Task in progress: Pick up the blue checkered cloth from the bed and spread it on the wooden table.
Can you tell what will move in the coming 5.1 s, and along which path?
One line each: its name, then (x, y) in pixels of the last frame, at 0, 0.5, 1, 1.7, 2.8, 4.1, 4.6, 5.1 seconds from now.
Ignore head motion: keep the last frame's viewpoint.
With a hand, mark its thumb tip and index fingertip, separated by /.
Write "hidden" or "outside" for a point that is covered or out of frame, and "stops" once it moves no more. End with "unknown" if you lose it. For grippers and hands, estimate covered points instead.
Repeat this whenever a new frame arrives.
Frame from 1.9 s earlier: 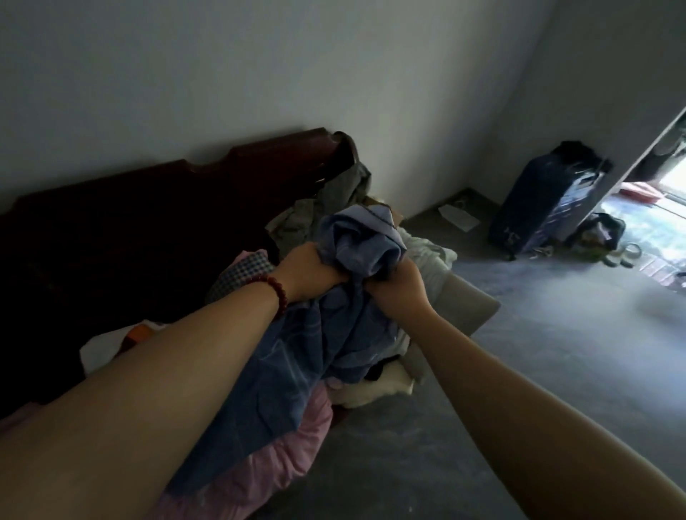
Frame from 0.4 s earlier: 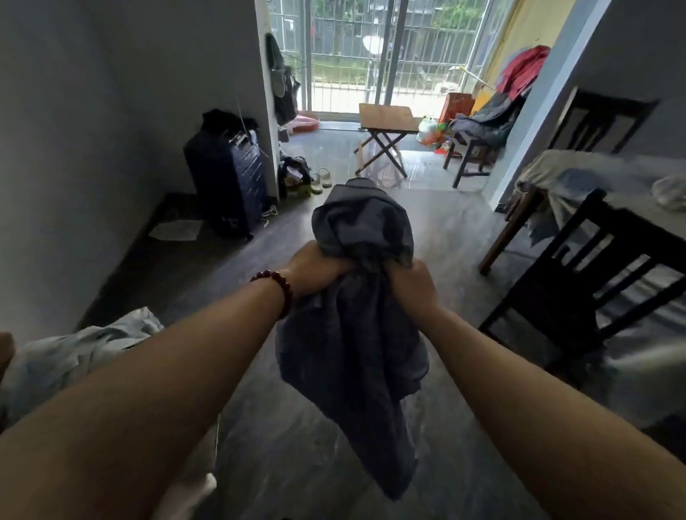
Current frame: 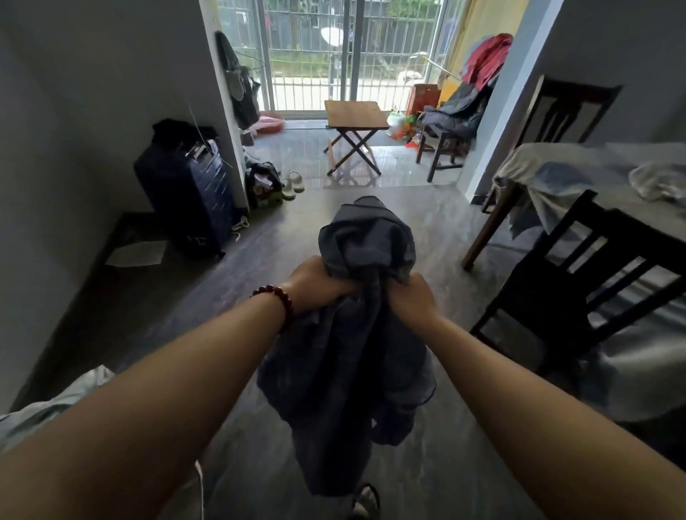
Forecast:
blue checkered cloth: (348, 343) (373, 247) (382, 188) (385, 128) (375, 82) (374, 54) (366, 42) (361, 21)
left hand: (363, 283)/(355, 277) (386, 180)/(377, 187) (385, 135)/(380, 140) (394, 84)/(389, 87) (379, 45)/(378, 47) (373, 37)/(372, 36) (362, 11)/(363, 10) outside
right hand: (387, 274)/(393, 294) (400, 185)/(402, 193) (408, 146)/(409, 145) (394, 96)/(397, 100) (390, 57)/(389, 60) (378, 29)/(378, 32) (372, 11)/(374, 12) outside

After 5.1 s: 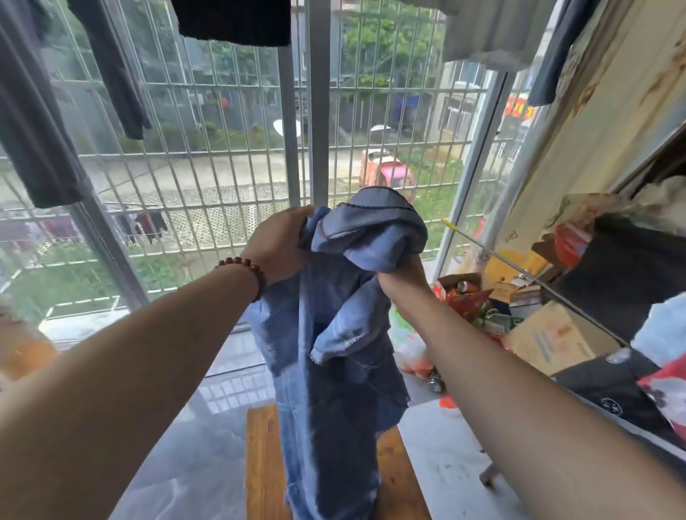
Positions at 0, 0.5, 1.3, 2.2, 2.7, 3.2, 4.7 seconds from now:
blue checkered cloth: (338, 348) (348, 370) (363, 497) (343, 503) (333, 491) (333, 491) (323, 477)
left hand: (313, 243)/(316, 226) (303, 338)/(308, 325) outside outside outside (308, 465)/(310, 465) (282, 405)/(280, 403)
right hand: (376, 253)/(377, 245) (383, 351)/(384, 340) outside outside outside (328, 470)/(322, 460) (329, 386)/(329, 395)

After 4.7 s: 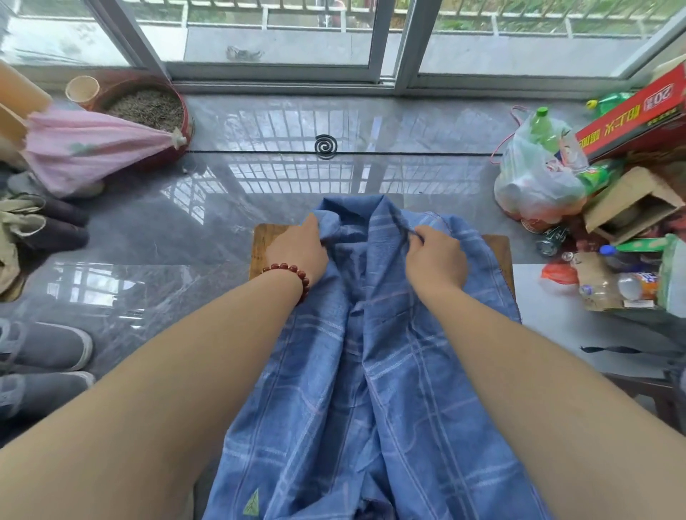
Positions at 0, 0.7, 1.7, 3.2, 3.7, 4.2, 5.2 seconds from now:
blue checkered cloth: (370, 370) (386, 348) (388, 354) (387, 356) (387, 356) (389, 344) (372, 408)
left hand: (315, 239)/(312, 232) (278, 215)/(292, 177) (314, 203)/(312, 201) (321, 360)/(330, 337) (315, 464)/(321, 434) outside/(309, 467) outside
right hand: (421, 229)/(415, 245) (530, 219)/(512, 231) (545, 260)/(551, 257) (368, 364)/(360, 356) (349, 452)/(354, 438) outside/(375, 476) outside

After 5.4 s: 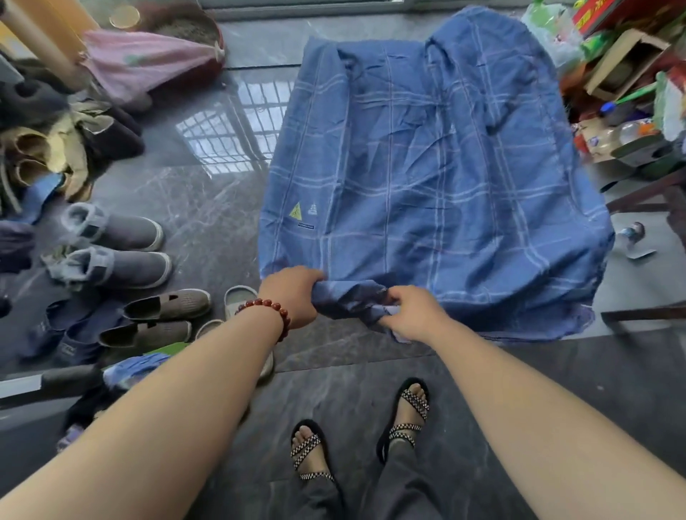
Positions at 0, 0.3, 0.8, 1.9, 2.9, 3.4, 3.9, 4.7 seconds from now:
blue checkered cloth: (434, 182) (445, 180) (445, 180) (445, 180) (435, 178) (432, 176) (431, 161) (432, 176)
left hand: (310, 302)/(317, 294) (355, 293)/(352, 273) (435, 246)/(433, 229) (494, 57)/(489, 54) (396, 46)/(402, 35) (395, 33)/(397, 39) (375, 9)/(376, 11) (424, 60)/(417, 39)
right hand: (378, 316)/(379, 309) (391, 299)/(396, 289) (456, 249)/(455, 245) (516, 73)/(513, 74) (458, 44)/(458, 29) (463, 33)/(457, 42) (489, 3)/(483, 5) (464, 43)/(464, 38)

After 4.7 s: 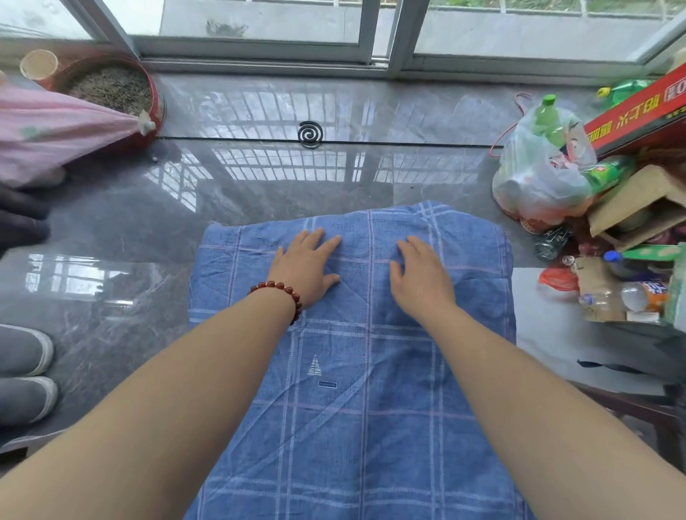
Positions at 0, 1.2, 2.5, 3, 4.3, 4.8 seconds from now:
blue checkered cloth: (354, 381) (344, 392) (344, 392) (333, 381) (349, 390) (333, 394)
left hand: (338, 271)/(336, 230) (479, 325)/(481, 281) (514, 256)/(494, 220) (499, 236)/(473, 226) (519, 245)/(508, 262) (495, 261)/(490, 265)
right hand: (395, 258)/(402, 237) (504, 322)/(497, 305) (521, 244)/(516, 229) (502, 251)/(502, 244) (512, 203)/(505, 200) (501, 234)/(499, 226)

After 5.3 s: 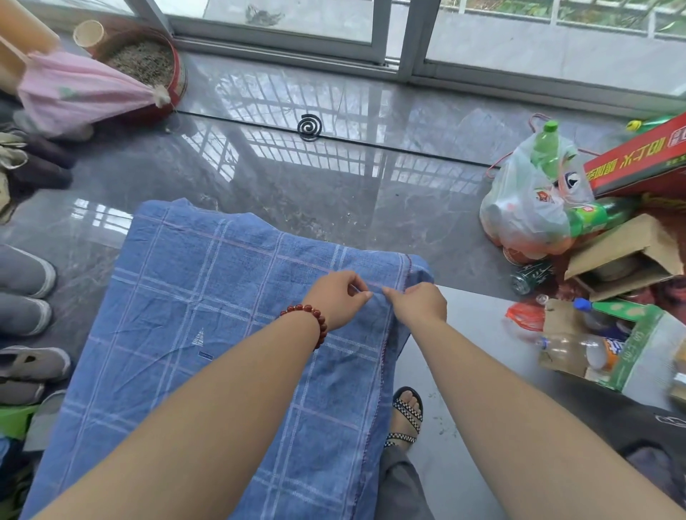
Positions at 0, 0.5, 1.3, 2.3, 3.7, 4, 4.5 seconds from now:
blue checkered cloth: (236, 370) (234, 386) (230, 414) (212, 470) outside outside outside
left hand: (369, 289)/(364, 293) (359, 316)/(357, 320) (324, 387)/(322, 388) outside outside outside outside
right hand: (383, 285)/(399, 303) (379, 321)/(386, 338) (343, 425)/(368, 419) outside outside outside outside

